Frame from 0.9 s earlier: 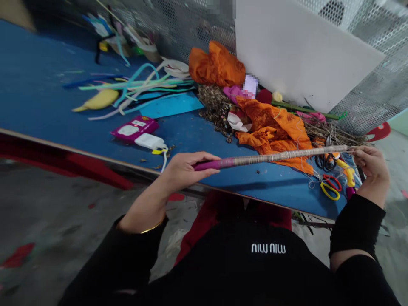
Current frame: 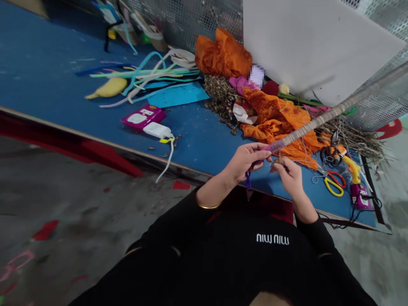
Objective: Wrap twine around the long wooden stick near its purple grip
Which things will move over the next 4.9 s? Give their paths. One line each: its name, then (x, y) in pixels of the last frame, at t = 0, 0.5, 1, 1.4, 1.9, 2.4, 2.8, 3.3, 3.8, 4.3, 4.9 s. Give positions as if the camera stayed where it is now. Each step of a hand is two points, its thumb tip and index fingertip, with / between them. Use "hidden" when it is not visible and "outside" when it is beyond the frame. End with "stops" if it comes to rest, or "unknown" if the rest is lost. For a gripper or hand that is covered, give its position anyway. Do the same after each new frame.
long wooden stick with purple grip: (316, 123) (313, 124) (319, 127) (330, 142) (334, 140) (327, 144) (330, 140) (326, 133) (322, 132) (317, 122) (320, 152)
small ball of twine: (280, 162) (284, 165) (289, 166) (287, 169) (289, 168) (298, 165) (295, 165) (291, 165) (287, 164) (287, 168) (281, 155)
left hand: (275, 155)/(270, 151) (277, 161)/(272, 156) (277, 162)/(272, 155) (278, 171)/(279, 159) (279, 170)/(279, 164) (273, 172)/(273, 165) (270, 169)/(270, 161) (282, 172)/(277, 165) (283, 165)/(274, 166) (277, 157)/(274, 163) (275, 167)/(271, 171)
right hand: (272, 163)/(272, 169) (293, 156)/(288, 171) (299, 155)/(292, 161) (285, 157)/(287, 157) (287, 158)/(289, 156) (297, 154)/(299, 152) (293, 153)/(297, 155) (287, 153)/(289, 150) (286, 151)/(285, 152) (293, 152)/(289, 165) (279, 149)/(277, 161)

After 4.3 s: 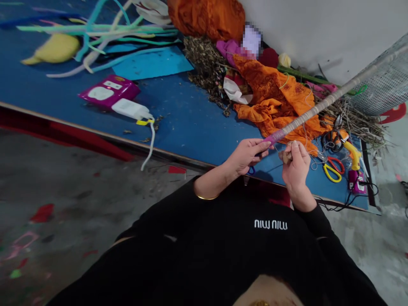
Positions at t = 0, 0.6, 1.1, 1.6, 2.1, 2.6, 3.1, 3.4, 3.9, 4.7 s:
long wooden stick with purple grip: (325, 104) (324, 139) (317, 150) (313, 154) (311, 152) (290, 136) (267, 124) (301, 122) (328, 104) (318, 118)
small ball of twine: (287, 156) (283, 142) (274, 125) (268, 127) (267, 132) (306, 134) (371, 122) hidden hidden (282, 148)
left hand: (276, 144)/(273, 150) (274, 154)/(270, 159) (269, 159)/(271, 153) (266, 159)/(269, 155) (265, 161)/(267, 147) (244, 146)/(248, 139) (201, 137)/(201, 130) (215, 136)/(217, 130) (269, 132)/(265, 133) (276, 140)/(273, 139)
right hand: (296, 139)/(289, 153) (281, 135)/(277, 149) (266, 113)/(268, 129) (264, 115)/(261, 128) (258, 122)/(260, 133) (296, 124)/(297, 137) (382, 102)/(374, 114) (351, 109)/(350, 118) (273, 136)/(275, 124) (282, 142)/(275, 153)

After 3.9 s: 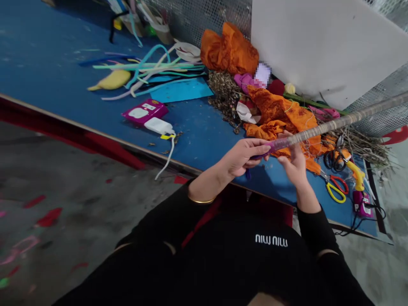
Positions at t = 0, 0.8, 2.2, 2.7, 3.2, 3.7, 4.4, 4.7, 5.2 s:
long wooden stick with purple grip: (325, 128) (318, 139) (328, 150) (322, 164) (313, 164) (306, 153) (299, 147) (313, 137) (316, 134)
small ball of twine: hidden (284, 165) (294, 152) (281, 146) (274, 152) (319, 155) (357, 156) (328, 145) (286, 163)
left hand: (273, 150)/(270, 151) (280, 157)/(277, 157) (271, 164)/(272, 163) (269, 169)/(273, 167) (266, 172)/(270, 162) (257, 162)/(261, 154) (221, 155)/(224, 147) (265, 159)/(265, 150) (276, 157)/(273, 155)
right hand: (276, 154)/(278, 143) (285, 160)/(278, 169) (293, 150)/(285, 159) (278, 141)/(273, 150) (268, 147)/(269, 157) (320, 149)/(317, 160) (354, 139)/(355, 150) (317, 144)/(321, 140) (292, 166)/(283, 172)

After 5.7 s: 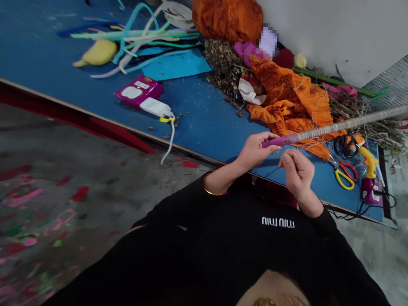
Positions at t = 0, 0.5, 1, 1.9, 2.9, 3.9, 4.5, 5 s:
long wooden stick with purple grip: (335, 128) (334, 141) (323, 154) (308, 142) (295, 137) (306, 110) outside outside
small ball of twine: (286, 160) (291, 140) (281, 133) (326, 143) (366, 149) hidden hidden hidden
left hand: (280, 148)/(280, 141) (278, 155)/(277, 152) (274, 159)/(276, 153) (259, 148)/(260, 142) (222, 139)/(218, 132) (205, 135)/(206, 126) (202, 56)/(194, 63) (287, 71)/(281, 72)
right hand: (284, 154)/(279, 168) (287, 134)/(284, 143) (273, 124)/(274, 135) (324, 136)/(321, 143) (380, 127)/(373, 144) (381, 130)/(375, 131) unknown

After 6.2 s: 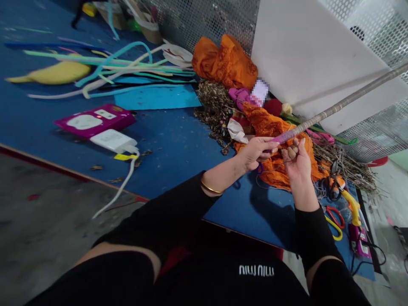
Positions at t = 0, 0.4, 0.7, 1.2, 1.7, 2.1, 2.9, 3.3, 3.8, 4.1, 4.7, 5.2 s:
long wooden stick with purple grip: (331, 110) (338, 124) (337, 118) (338, 112) (336, 123) (327, 138) (328, 150) (330, 155) (328, 160) (328, 156) (311, 128) (298, 141)
small ball of twine: (291, 152) (292, 154) (292, 154) (290, 152) (291, 154) (299, 150) (296, 150) (301, 145) (289, 146) (288, 145) (334, 158) (378, 174)
left hand: (282, 146)/(279, 147) (287, 152)/(278, 150) (286, 150)/(283, 157) (290, 151)/(278, 155) (285, 152)/(277, 154) (281, 155)/(278, 157) (282, 159)/(277, 162) (282, 160)/(275, 164) (278, 163)/(278, 158) (280, 164)/(280, 152) (265, 137)/(263, 130) (245, 134)/(246, 131)
right hand: (303, 132)/(295, 146) (294, 137)/(290, 138) (294, 138)/(287, 137) (290, 137)/(288, 139) (297, 138)/(289, 147) (296, 147)/(288, 155) (297, 150)/(286, 157) (301, 144)/(290, 150) (291, 141)/(283, 149) (289, 143)/(282, 150) (344, 144)/(337, 152) (397, 163)/(385, 172)

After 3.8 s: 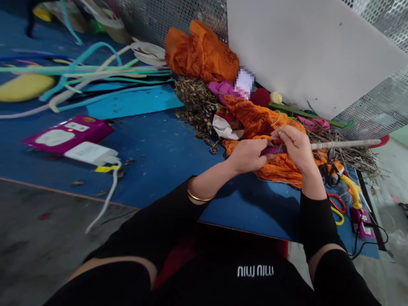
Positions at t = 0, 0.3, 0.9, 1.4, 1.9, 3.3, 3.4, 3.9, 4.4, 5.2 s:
long wooden stick with purple grip: (322, 145) (322, 142) (300, 113) (288, 129) (325, 88) (321, 108) (324, 111) (323, 117) (322, 123) (321, 136)
small ball of twine: (278, 136) (277, 135) (327, 143) (376, 154) hidden (274, 145) (273, 144) (279, 139) (267, 146) (278, 137)
left hand: (271, 155)/(270, 149) (273, 155)/(272, 143) (251, 129)/(250, 122) (228, 128)/(229, 125) (245, 123)/(241, 118) (272, 141)/(268, 140) (273, 143)/(269, 140) (275, 145)/(267, 145) (272, 146)/(268, 144) (273, 151)/(268, 153)
right hand: (279, 130)/(272, 139) (278, 132)/(272, 141) (336, 127)/(330, 136) (396, 140)/(384, 151) (345, 134)/(348, 145) (273, 132)/(273, 151) (273, 134)/(272, 154) (283, 129)/(278, 149) (266, 134)/(269, 156) (278, 136)/(272, 147)

